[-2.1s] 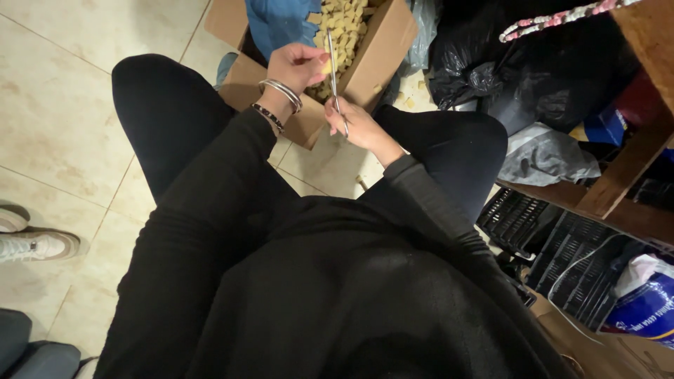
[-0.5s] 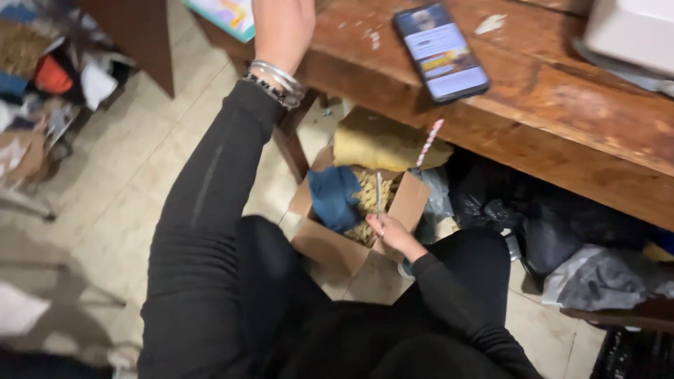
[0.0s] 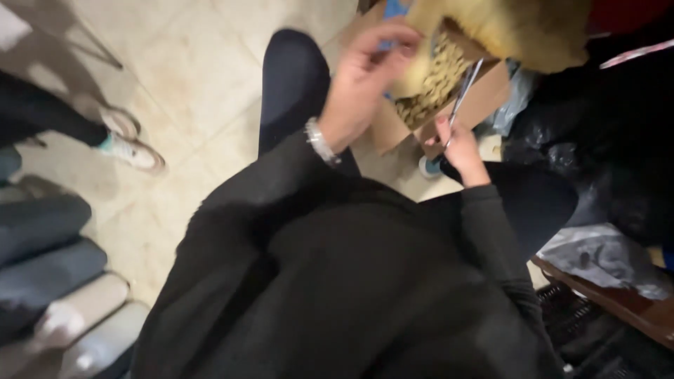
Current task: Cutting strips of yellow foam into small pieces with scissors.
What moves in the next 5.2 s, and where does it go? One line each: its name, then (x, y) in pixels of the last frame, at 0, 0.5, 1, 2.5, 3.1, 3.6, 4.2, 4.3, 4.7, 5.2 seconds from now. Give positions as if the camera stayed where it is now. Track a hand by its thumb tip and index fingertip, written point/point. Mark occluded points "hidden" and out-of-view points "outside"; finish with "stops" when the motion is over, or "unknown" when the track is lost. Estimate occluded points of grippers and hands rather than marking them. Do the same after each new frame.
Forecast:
metal scissors: (458, 103) (467, 111) (478, 106) (439, 139) (439, 130) (445, 124) (453, 123) (453, 122) (455, 124) (440, 124)
long yellow foam strip: (419, 58) (430, 74) (416, 61) (483, 54) (462, 75) (462, 75) (474, 85) (474, 83) (470, 86) (447, 81)
left hand: (409, 51)/(417, 41) (426, 83)/(434, 65) (414, 56)/(417, 55) (447, 91)/(463, 64) (446, 96)/(463, 68) (451, 92)/(467, 52) (449, 111)/(472, 65) (449, 110)/(472, 65) (453, 103)/(467, 55) (445, 64)/(447, 38)
right hand: (441, 119)/(436, 130) (448, 121)/(443, 131) (455, 118)/(450, 125) (416, 155)/(424, 155) (415, 149)/(426, 145) (418, 146)/(435, 149) (426, 145)/(436, 147) (429, 144)/(436, 146) (429, 142)/(439, 148) (417, 154)/(438, 154)

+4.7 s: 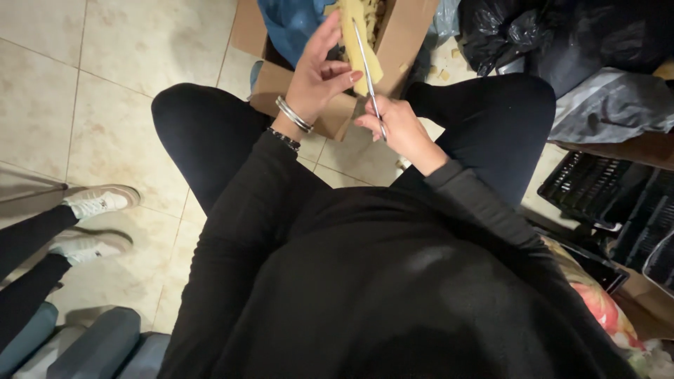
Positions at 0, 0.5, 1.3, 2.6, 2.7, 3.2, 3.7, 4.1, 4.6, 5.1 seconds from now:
metal scissors: (371, 86) (357, 97) (369, 73) (362, 91) (363, 91) (358, 94) (359, 98) (359, 98) (362, 97) (357, 86)
long yellow foam strip: (358, 44) (334, 52) (336, 4) (343, 36) (349, 35) (336, 37) (329, 33) (333, 36) (333, 9) (314, 1)
left hand: (353, 72)/(333, 15) (319, 37)/(304, 9) (345, 25)/outside (341, 66)/(331, 28) (348, 71)/(338, 34) (319, 39)/(316, 17) (307, 29)/(308, 10) (320, 36)/(319, 20) (331, 46)/(328, 37) (323, 37)/(320, 18)
right hand: (357, 121)/(372, 119) (353, 139)/(374, 125) (365, 105)/(372, 104) (355, 129)/(365, 122) (356, 128)/(365, 121) (351, 133)/(366, 127) (352, 138)/(371, 127) (354, 140)/(369, 124) (356, 139)/(363, 118) (359, 113)/(367, 117)

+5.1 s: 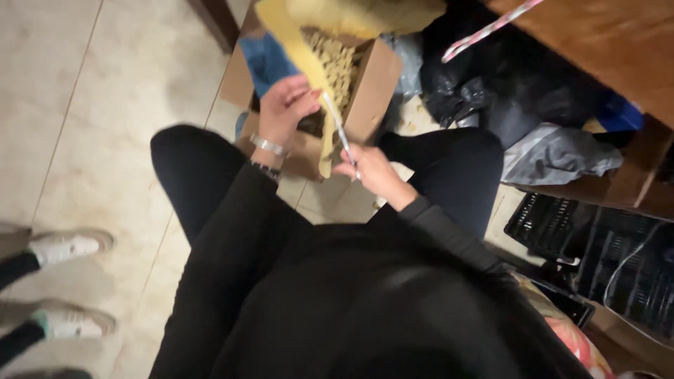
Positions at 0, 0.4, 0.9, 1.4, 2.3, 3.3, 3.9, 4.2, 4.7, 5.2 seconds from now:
metal scissors: (341, 135) (341, 137) (346, 138) (344, 134) (349, 136) (362, 146) (360, 126) (354, 134) stops
long yellow foam strip: (305, 65) (312, 72) (327, 85) (315, 81) (333, 106) (343, 122) (347, 120) (340, 129) (348, 137) (344, 128)
left hand: (313, 93)/(310, 78) (316, 100)/(311, 75) (331, 119)/(320, 79) (319, 110)/(310, 71) (322, 111)/(322, 88) (337, 127)/(326, 91) (342, 119)/(328, 86) (336, 106)/(324, 92) (342, 121)/(334, 106) (338, 118)/(334, 104)
right hand: (342, 157)/(350, 162) (336, 175)/(350, 164) (338, 173)/(349, 160) (335, 170)/(354, 165) (340, 171)/(356, 162) (355, 159)/(352, 157) (353, 154)/(357, 155) (349, 161)/(352, 162) stops

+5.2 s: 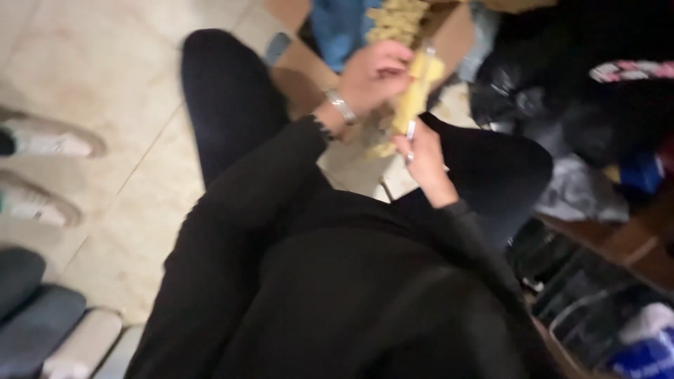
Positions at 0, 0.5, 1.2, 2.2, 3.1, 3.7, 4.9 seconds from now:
metal scissors: (416, 111) (420, 111) (437, 109) (433, 112) (465, 111) (468, 115) (429, 101)
long yellow foam strip: (413, 97) (409, 112) (422, 109) (337, 28) (317, 3) (327, 5) (335, 23)
blue cloth: (337, 27) (337, 27) (337, 27) (337, 7) (344, 49) (361, 19) (374, 18)
left hand: (412, 83)/(414, 64) (410, 99)/(411, 76) (441, 107)/(444, 97) (338, 41)/(331, 33) (341, 12)/(335, 0) (321, 12)/(321, 1) outside
right hand: (397, 137)/(396, 128) (398, 138)/(398, 128) (438, 146)/(410, 145) (430, 140)/(403, 149) (447, 123)/(426, 136) (443, 130)/(429, 137) (405, 130)/(406, 124)

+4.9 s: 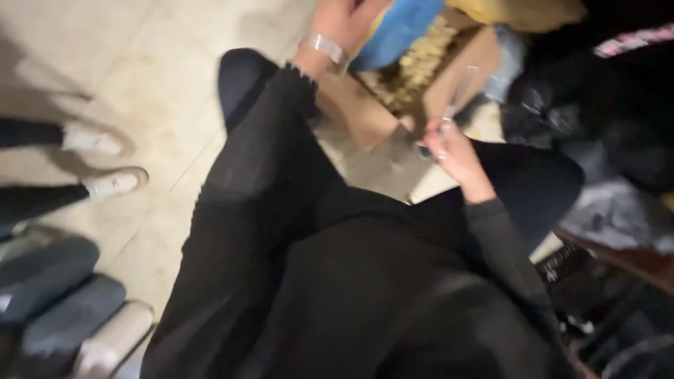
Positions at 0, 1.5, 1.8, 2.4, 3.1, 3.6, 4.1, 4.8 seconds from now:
metal scissors: (451, 107) (409, 103) (414, 108) (408, 106) (410, 106) (409, 112) (409, 103) (416, 98)
long yellow foam strip: (363, 37) (385, 71) (395, 88) (391, 82) (395, 85) (387, 74) (391, 86) (399, 75)
blue cloth: (398, 29) (356, 31) stops
left hand: (394, 10)/(377, 11) (383, 74)/(386, 58) (392, 87)/(396, 81) (389, 79)/(389, 71) (399, 86)/(394, 84) (388, 73)/(383, 70) (399, 89)/(392, 82) (402, 75)/(395, 71)
right hand: (427, 135)/(429, 130) (399, 128)/(402, 134) (398, 140)/(408, 133) (395, 131)/(400, 137) (394, 132)/(398, 134) (398, 136)/(399, 139) (399, 130)/(401, 131) (406, 123)/(409, 131)

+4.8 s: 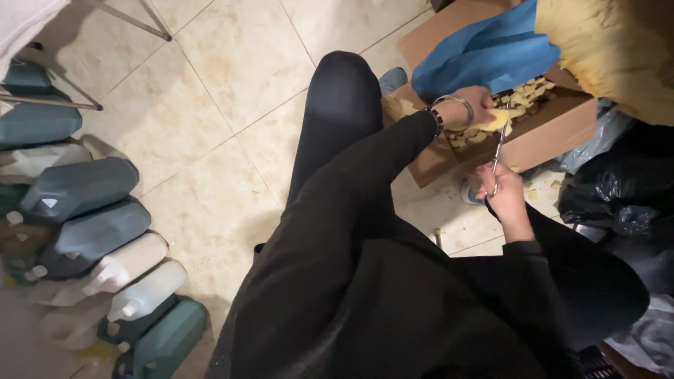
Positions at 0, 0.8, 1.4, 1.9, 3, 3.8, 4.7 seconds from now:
long yellow foam strip: (489, 120) (494, 121) (489, 115) (486, 132) hidden (480, 112) (474, 121)
left hand: (492, 120)/(485, 114) (502, 125)/(498, 110) (490, 112)/(490, 100) (498, 127)/(496, 124) (497, 109)/(488, 107) (478, 111)/(470, 105) (473, 112)/(465, 105)
right hand: (480, 167)/(478, 176) (483, 164)/(479, 172) (482, 167)/(477, 176) (479, 166)/(471, 177) (483, 158)/(477, 170) (482, 163)/(473, 174) (467, 162)/(466, 172)

